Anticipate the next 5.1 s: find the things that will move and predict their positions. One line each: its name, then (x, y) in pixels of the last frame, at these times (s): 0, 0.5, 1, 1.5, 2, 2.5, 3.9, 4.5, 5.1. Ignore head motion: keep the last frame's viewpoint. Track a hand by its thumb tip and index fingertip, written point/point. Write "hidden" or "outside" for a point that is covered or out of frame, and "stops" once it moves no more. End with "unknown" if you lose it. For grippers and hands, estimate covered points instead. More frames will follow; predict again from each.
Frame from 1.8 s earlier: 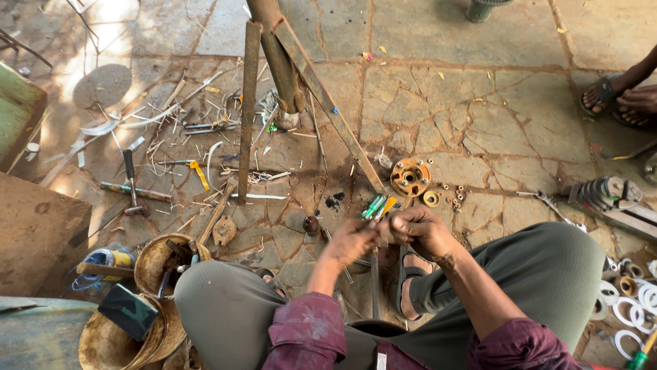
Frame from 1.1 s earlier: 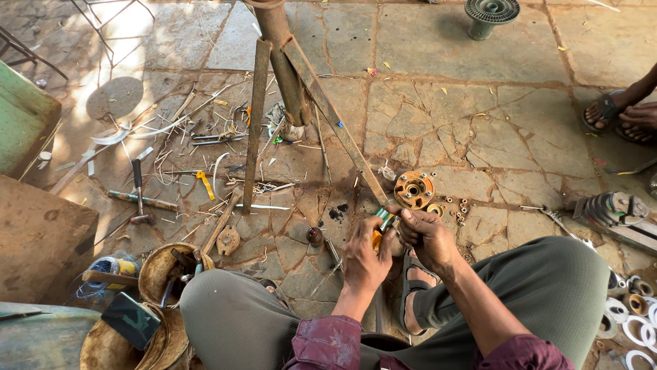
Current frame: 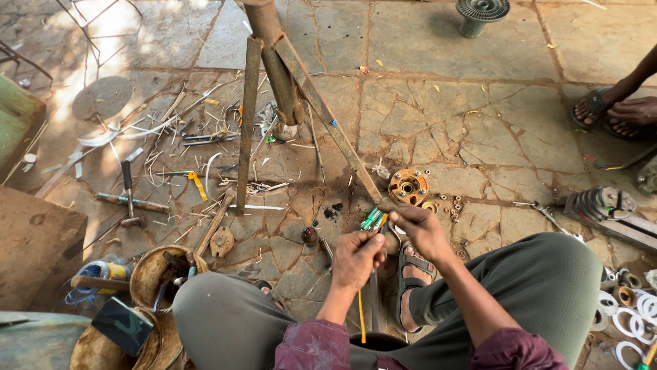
yellow-backed tape strip: (362, 303) (342, 267) (336, 197) (315, 248) (292, 304) stops
small black rubber tape piece: hidden hidden (382, 223) (388, 224) (378, 221) (376, 227) hidden (350, 296) (358, 304)
left hand: (382, 236)/(386, 244) (345, 212)/(367, 230) (348, 228)/(366, 203) (380, 228)/(381, 225) (374, 226)/(376, 232) (380, 235)/(382, 235) (383, 245)/(380, 232) (378, 300)/(371, 286) (381, 299)/(376, 284)
right hand: (390, 213)/(382, 206) (372, 248)/(373, 247) (391, 227)/(391, 245) (399, 221)/(393, 235) (384, 217)/(369, 221) (380, 220)/(373, 223) (397, 214)/(371, 245) (417, 250)/(378, 296) (420, 253)/(387, 293)

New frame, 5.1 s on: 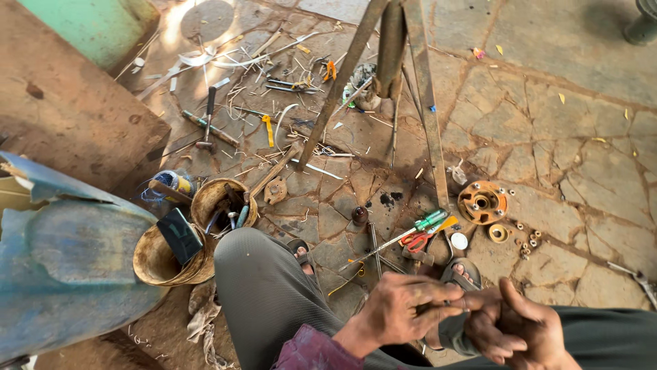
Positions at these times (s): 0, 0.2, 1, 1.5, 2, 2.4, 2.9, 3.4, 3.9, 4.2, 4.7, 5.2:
small black rubber tape piece: (425, 306) (402, 326) (404, 317) (428, 308) (429, 310) (432, 313) (442, 315) (481, 279) (537, 228) outside outside outside
left hand: (458, 314)/(457, 297) (435, 342)/(430, 316) (435, 324)/(422, 308) (433, 311)/(443, 304) (431, 316)/(431, 301) (437, 318)/(443, 305) (439, 317)/(441, 309) (433, 303)/(438, 308) (539, 234)/(525, 244) outside outside outside
right hand: (513, 280)/(458, 307) (490, 298)/(438, 331) (468, 285)/(431, 317) (461, 295)/(427, 315) (442, 331)/(429, 312) (449, 334)/(436, 315) (443, 329)/(443, 316) (443, 310)/(438, 300) (543, 242)/(533, 236) outside outside outside

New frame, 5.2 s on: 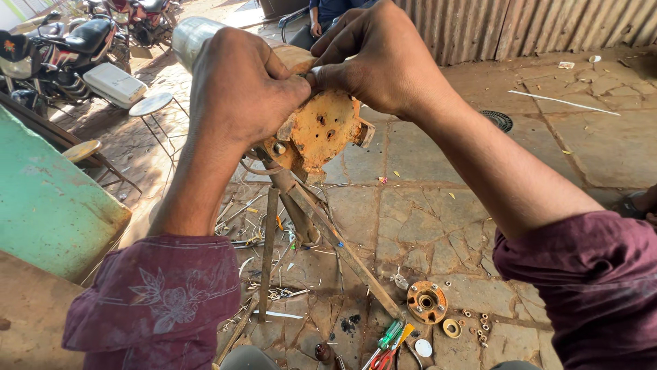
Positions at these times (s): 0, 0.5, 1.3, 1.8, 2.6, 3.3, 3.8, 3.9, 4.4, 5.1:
small black rubber tape piece: (310, 77) (299, 81) (301, 91) hidden hidden hidden hidden hidden hidden hidden
left hand: (300, 85)/(283, 82) (286, 86)/(268, 89) (253, 105)/(222, 102) outside outside outside/(161, 358) outside outside (322, 363)/(311, 341) outside
right hand: (322, 76)/(323, 63) (305, 76)/(317, 62) (357, 91)/(356, 62) outside outside outside outside outside (333, 325)/(335, 336) (382, 324)/(382, 331)

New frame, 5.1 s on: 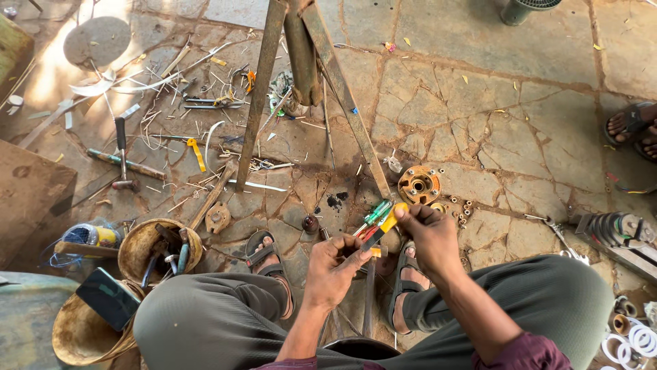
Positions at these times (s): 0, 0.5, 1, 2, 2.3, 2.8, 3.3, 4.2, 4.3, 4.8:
yellow-backed tape strip: (386, 224) (361, 238) (379, 233) (364, 266) (364, 268) (350, 261) (351, 275) (356, 267) (368, 271) (360, 273)
small black rubber tape piece: hidden hidden hidden hidden hidden hidden (383, 256) (384, 236) (378, 239) (381, 233)
left hand: (368, 252)/(366, 251) (371, 249)/(371, 243) (375, 243)/(357, 230) (367, 239)/(374, 241) (369, 242)/(373, 247) (371, 261)/(366, 251) (368, 243)/(370, 259) (371, 243)/(376, 238) (367, 240)/(376, 236) (377, 248)/(374, 253)
right hand: (400, 212)/(397, 218) (374, 252)/(375, 232) (406, 220)/(400, 221) (383, 246)/(366, 221) (377, 243)/(373, 216) (386, 263)/(380, 254) (405, 267)/(395, 278) (407, 222)/(392, 230) (406, 227)/(391, 234) (395, 230)/(381, 235)

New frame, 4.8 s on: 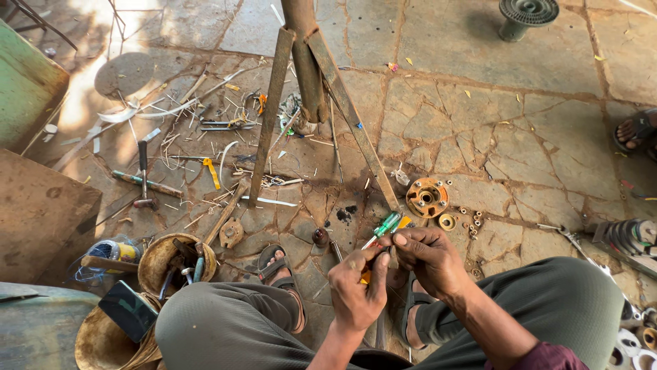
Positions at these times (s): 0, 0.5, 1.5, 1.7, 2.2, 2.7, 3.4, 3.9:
yellow-backed tape strip: (364, 280) (383, 318) (338, 287) (338, 287) (362, 274) (373, 288) (361, 252) (340, 267)
small black rubber tape piece: (386, 242) (390, 248) (357, 261) (363, 272) (368, 260) (373, 250) (382, 253) (382, 266)
left hand: (382, 256)/(380, 261) (390, 269)/(397, 280) (336, 244)/(352, 254) (350, 244)/(353, 261) (383, 272)/(382, 263) (370, 261)/(379, 265) (356, 243)/(360, 238) (370, 270)/(366, 268)
right hand: (400, 238)/(386, 244) (392, 230)/(383, 221) (371, 270)/(366, 261) (375, 270)/(376, 285) (388, 248)/(378, 263) (379, 243)/(368, 240) (394, 249)/(389, 262) (394, 268)/(398, 270)

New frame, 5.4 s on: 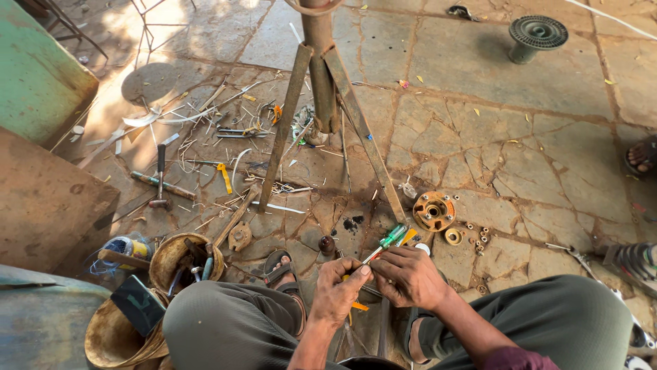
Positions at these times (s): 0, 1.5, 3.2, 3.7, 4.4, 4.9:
left hand: (368, 270)/(371, 279) (391, 275)/(395, 282) unknown
right hand: (381, 277)/(375, 267) (388, 294)/(387, 280) (403, 266)/(409, 268) (408, 261)/(409, 261) (419, 228)/(415, 220) outside

